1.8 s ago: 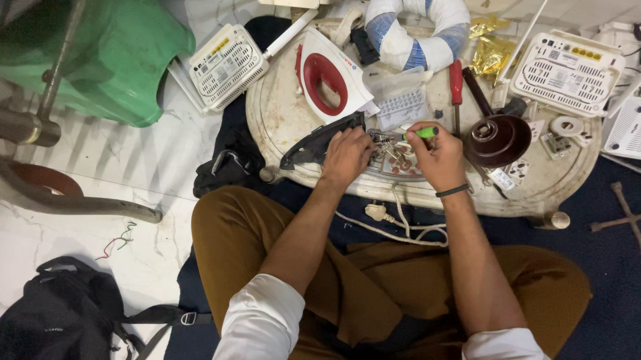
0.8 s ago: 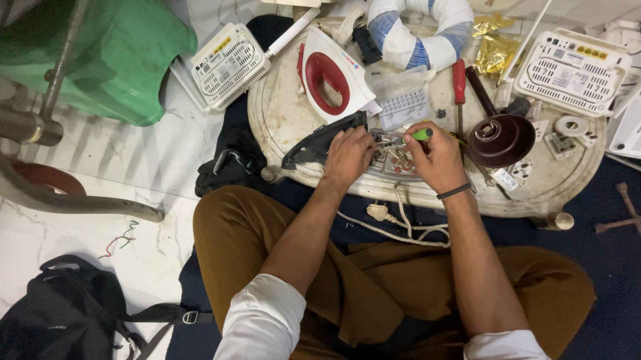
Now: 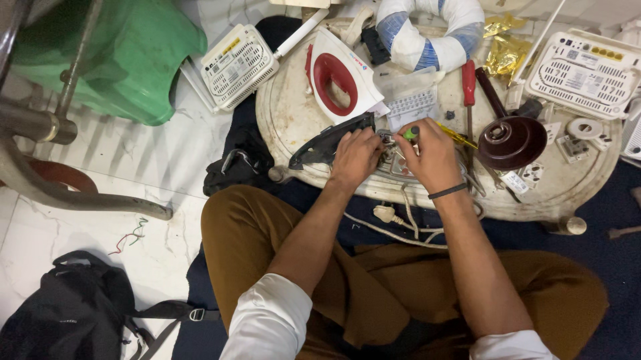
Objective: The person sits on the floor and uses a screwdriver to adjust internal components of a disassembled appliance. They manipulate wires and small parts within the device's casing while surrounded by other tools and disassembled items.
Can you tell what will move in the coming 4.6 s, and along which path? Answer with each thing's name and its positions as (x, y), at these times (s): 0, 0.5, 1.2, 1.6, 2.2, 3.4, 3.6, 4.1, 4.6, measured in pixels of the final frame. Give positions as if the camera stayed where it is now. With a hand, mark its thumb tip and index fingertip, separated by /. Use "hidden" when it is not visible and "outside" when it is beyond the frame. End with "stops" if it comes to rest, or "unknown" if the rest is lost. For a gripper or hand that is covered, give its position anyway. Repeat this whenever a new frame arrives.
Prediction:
right hand: (396, 139)/(408, 134) (395, 134)/(412, 107) (399, 133)/(411, 123) (405, 134)/(407, 111) (413, 136)/(416, 111) (393, 135)/(400, 106) (407, 133)/(403, 101) (398, 133)/(415, 123) (407, 134)/(402, 101)

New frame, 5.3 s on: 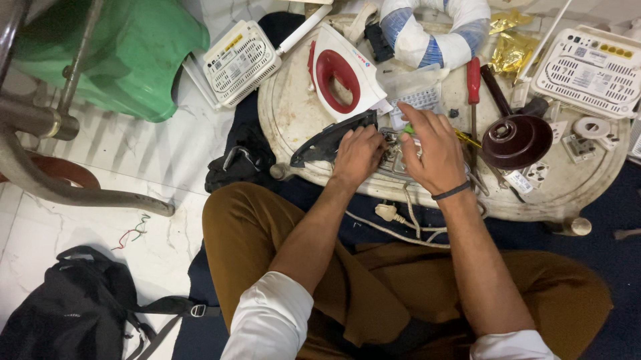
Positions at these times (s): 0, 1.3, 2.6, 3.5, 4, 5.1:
green-handled screwdriver: (407, 130) (410, 132) (413, 130) (421, 131) stops
right hand: (404, 137)/(402, 106) (401, 134)/(404, 117) (403, 130)/(410, 116) (421, 123)/(425, 112) (419, 121)/(426, 110) (412, 127)/(418, 114)

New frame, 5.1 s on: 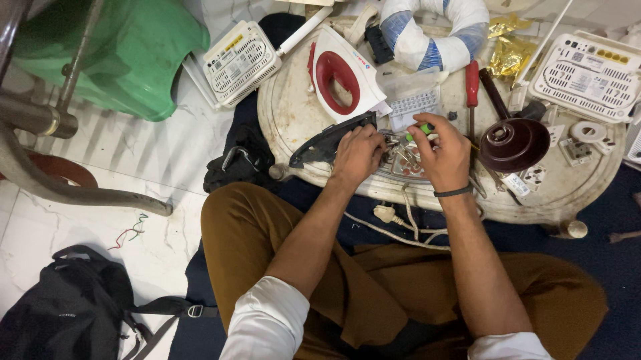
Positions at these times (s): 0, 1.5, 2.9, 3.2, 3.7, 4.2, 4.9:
green-handled screwdriver: (418, 132) (404, 134) stops
right hand: (411, 128)/(417, 115) (396, 138)/(400, 107) (406, 137)/(403, 113) (398, 138)/(398, 125) (405, 134)/(404, 115) (407, 133)/(404, 116) (401, 136)/(400, 120)

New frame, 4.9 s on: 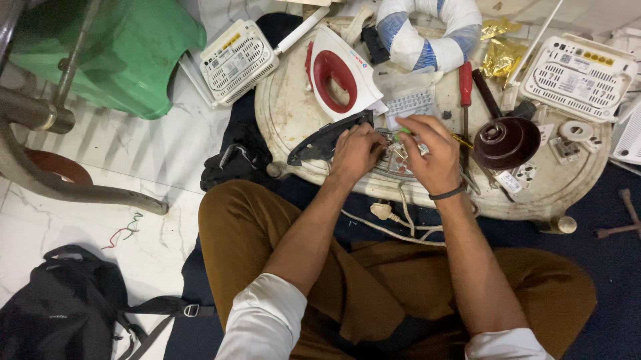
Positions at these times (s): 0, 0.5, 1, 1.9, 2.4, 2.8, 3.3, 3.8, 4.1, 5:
green-handled screwdriver: (403, 131) (406, 131) (424, 127) (397, 150) (396, 151) (398, 151) (418, 144) (417, 145) (403, 151) (400, 153)
right hand: (401, 135)/(399, 119) (413, 130)/(408, 115) (435, 123)/(436, 107) (390, 150)/(395, 144) (392, 153)/(393, 145) (392, 152)/(392, 145) (405, 138)/(403, 134) (401, 140)/(400, 137) (387, 150)/(394, 145) (389, 152)/(391, 144)

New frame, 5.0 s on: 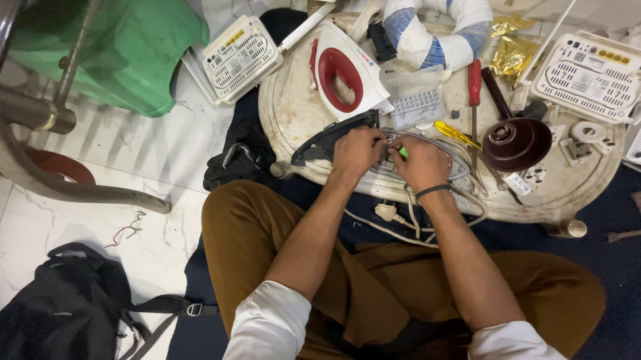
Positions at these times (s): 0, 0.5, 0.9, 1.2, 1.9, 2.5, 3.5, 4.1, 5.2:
green-handled screwdriver: (404, 152) (424, 144) (417, 147) (412, 149) (411, 151) (403, 153) stops
right hand: (392, 152)/(394, 143) (406, 138)/(409, 135) (398, 144)/(398, 140) (395, 146)/(397, 141) (394, 147)/(397, 142) (393, 151)/(394, 144) stops

